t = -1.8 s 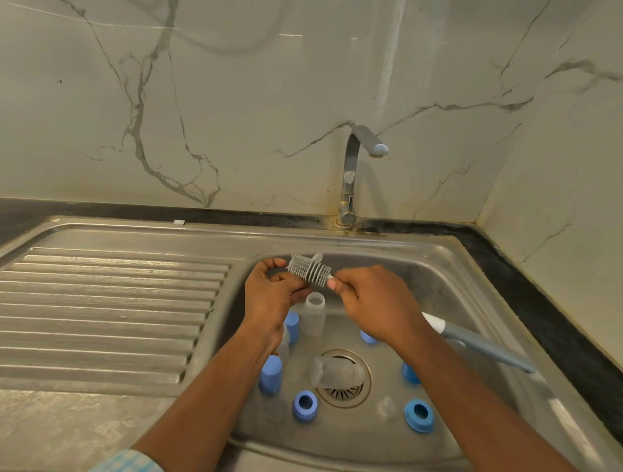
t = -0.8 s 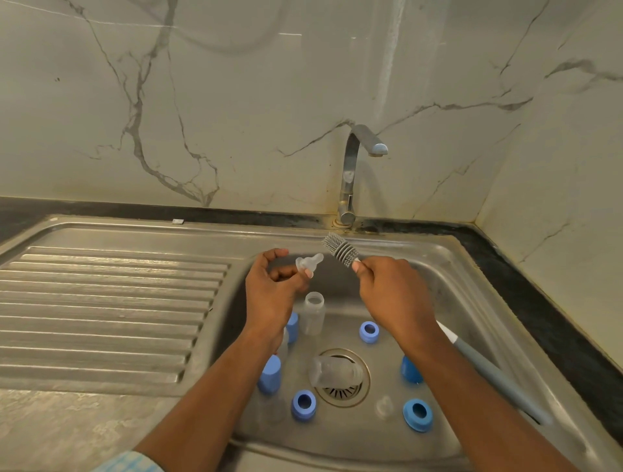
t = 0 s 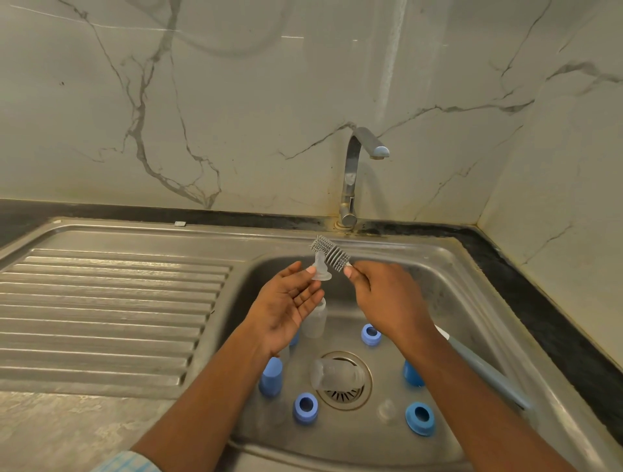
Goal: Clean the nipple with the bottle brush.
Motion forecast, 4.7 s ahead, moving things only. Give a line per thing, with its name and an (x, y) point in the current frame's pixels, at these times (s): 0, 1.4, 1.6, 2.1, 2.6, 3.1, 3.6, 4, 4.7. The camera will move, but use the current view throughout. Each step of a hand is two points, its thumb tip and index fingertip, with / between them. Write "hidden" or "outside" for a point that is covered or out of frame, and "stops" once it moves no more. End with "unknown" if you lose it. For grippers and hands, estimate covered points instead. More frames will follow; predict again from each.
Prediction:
grey and white bottle brush: (441, 333) (434, 330) (432, 331) (447, 329) (460, 338) (494, 350) (486, 349) (485, 349) (480, 347)
clear silicone nipple: (320, 268) (305, 267) (312, 269) (314, 267) (301, 278) (349, 305) (347, 325) (346, 330) (342, 330)
left hand: (315, 272)/(313, 265) (307, 278)/(289, 266) (314, 277)/(295, 268) (313, 276)/(301, 260) (312, 279)/(302, 275) (348, 311)/(345, 300) (341, 316)/(345, 311) (340, 315)/(344, 314) (384, 403)/(384, 390)
right hand: (348, 265)/(359, 288) (338, 272)/(344, 290) (345, 265)/(350, 283) (363, 265)/(372, 286) (360, 284)/(379, 306) (394, 292)/(411, 309) (391, 294)/(403, 305) stops

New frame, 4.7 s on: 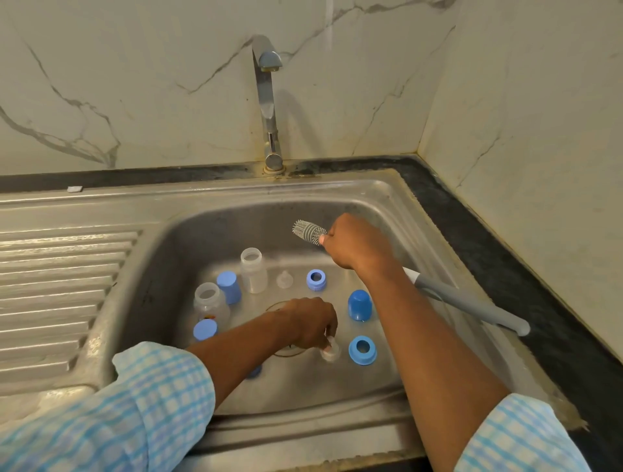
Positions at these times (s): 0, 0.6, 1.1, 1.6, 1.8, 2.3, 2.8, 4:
grey and white bottle brush: (411, 275) (399, 277) (391, 256) (408, 280) (375, 270) (377, 247) (378, 277) (379, 257)
clear silicone nipple: (331, 349) (241, 240) (238, 228) (228, 222) (222, 205) (222, 224) (211, 215) (226, 235)
left hand: (327, 343)/(328, 330) (232, 240)/(242, 247) (232, 221)/(248, 233) (230, 219)/(247, 212) (234, 216)/(249, 195) (233, 220)/(245, 224) (221, 208)/(240, 205) (244, 242)/(243, 228)
right hand: (323, 237)/(334, 246) (294, 241)/(310, 263) (290, 242)/(291, 240) (278, 237)/(293, 258) (278, 228)/(275, 252) (267, 227)/(274, 230) (262, 238)/(276, 256) (269, 233)/(275, 233)

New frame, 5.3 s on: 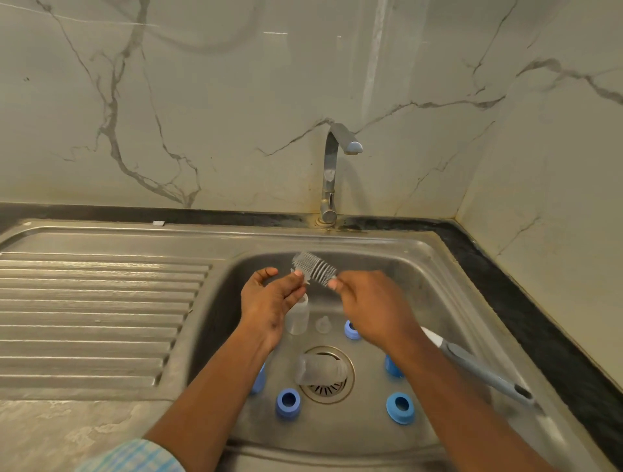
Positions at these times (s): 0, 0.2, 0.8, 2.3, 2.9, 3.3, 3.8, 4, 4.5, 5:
grey and white bottle brush: (430, 336) (434, 333) (442, 330) (437, 327) (437, 329) (434, 330) (431, 329) (425, 328) (421, 325) (423, 330)
clear silicone nipple: (301, 272) (310, 268) (308, 265) (305, 264) (309, 264) (318, 274) (298, 275) (298, 272) stops
left hand: (300, 276)/(280, 269) (306, 275)/(286, 267) (306, 274)/(291, 261) (309, 275)/(290, 260) (310, 274)/(295, 255) (313, 273)/(306, 266) (301, 280)/(286, 271) (305, 280)/(288, 268) (305, 279)/(285, 270) (299, 278)/(281, 272)
right hand: (332, 277)/(336, 295) (354, 262)/(357, 280) (355, 266)/(360, 286) (349, 259)/(352, 275) (347, 266)/(355, 285) (343, 269)/(348, 288) (332, 276)/(340, 296) (330, 273)/(333, 289) (327, 271)/(330, 282) (338, 271)/(341, 288)

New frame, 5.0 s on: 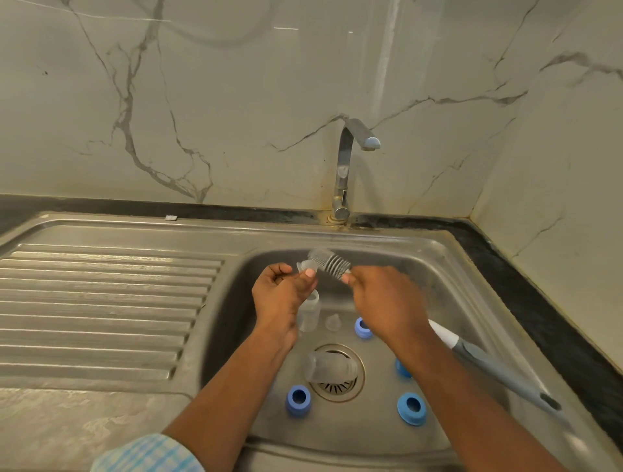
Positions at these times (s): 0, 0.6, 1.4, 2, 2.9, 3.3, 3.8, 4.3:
grey and white bottle brush: (439, 332) (450, 336) (438, 327) (464, 331) (480, 342) (485, 347) (476, 346) (471, 343)
clear silicone nipple: (309, 267) (318, 266) (319, 273) (324, 269) (344, 304) (377, 335) (380, 355) (380, 355)
left hand: (312, 275)/(294, 269) (306, 261)/(314, 265) (315, 277)/(302, 267) (318, 277)/(302, 269) (344, 303)/(338, 303) (375, 338)/(373, 332) (374, 339)/(372, 324) (277, 359)/(279, 361)
right hand: (352, 269)/(354, 286) (358, 275)/(362, 291) (345, 269)/(350, 284) (382, 262)/(384, 276) (384, 275)/(388, 288) (398, 275)/(402, 283) (391, 276)/(394, 280) (373, 307)/(380, 320)

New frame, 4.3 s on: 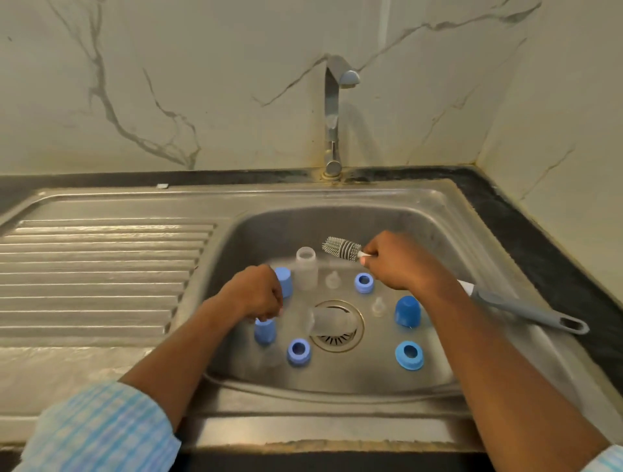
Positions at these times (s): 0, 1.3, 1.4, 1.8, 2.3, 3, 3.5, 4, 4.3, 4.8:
grey and white bottle brush: (464, 287) (438, 264) (438, 264) (428, 248) (415, 271) (425, 246) (413, 271) (436, 235) (426, 245) (431, 247)
clear silicone nipple: hidden (291, 233) (293, 233) (285, 235) (282, 210) (273, 220) (274, 210) (289, 219) (271, 214) (279, 220)
left hand: (274, 314)/(276, 315) (278, 225)/(292, 237) (281, 226)/(295, 237) (281, 223)/(287, 219) (289, 219)/(295, 199) (276, 214)/(285, 208) (278, 217)/(285, 197) (293, 228)/(296, 221) (276, 212)/(287, 203) (281, 216)/(291, 212)
right hand: (365, 259)/(372, 270) (346, 243)/(340, 241) (345, 243)/(338, 239) (329, 239)/(332, 236) (330, 229)/(327, 250) (324, 231)/(335, 238) (327, 231)/(333, 253) (341, 219)/(339, 219) (324, 225)/(326, 227) (326, 226)/(339, 244)

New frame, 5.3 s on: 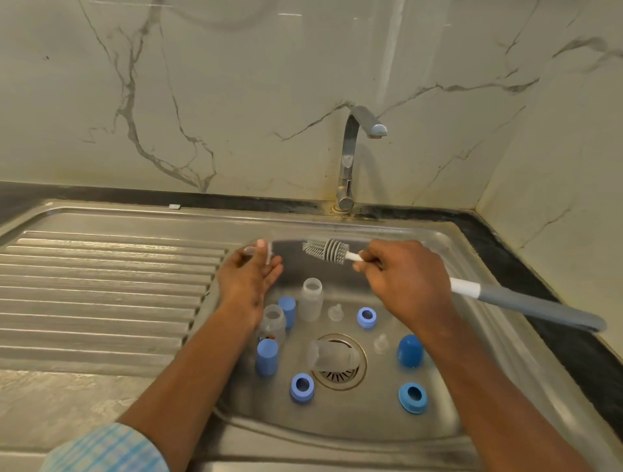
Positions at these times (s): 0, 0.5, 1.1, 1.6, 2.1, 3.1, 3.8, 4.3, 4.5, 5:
grey and white bottle brush: (459, 287) (448, 302) (450, 315) (453, 314) (452, 318) (438, 327) (437, 319) (439, 314) (452, 315) (431, 315)
clear silicone nipple: (257, 252) (290, 266) (311, 261) (315, 255) (308, 255) (305, 259) (322, 271) (314, 263) (306, 260) (299, 262)
left hand: (265, 244)/(267, 248) (305, 269)/(299, 259) (306, 260)/(304, 249) (310, 262)/(294, 246) (307, 257)/(288, 247) (309, 266)/(291, 246) (320, 271)/(315, 262) (311, 264)/(295, 256) (305, 265)/(288, 258) (300, 265)/(280, 255)
right hand: (357, 256)/(360, 257) (347, 267)/(351, 270) (354, 262)/(358, 267) (374, 250)/(372, 263) (367, 251)/(371, 269) (347, 264)/(360, 285) (350, 262)/(357, 280) (353, 261)/(359, 280) (358, 256)/(367, 279) (335, 266)/(345, 287)

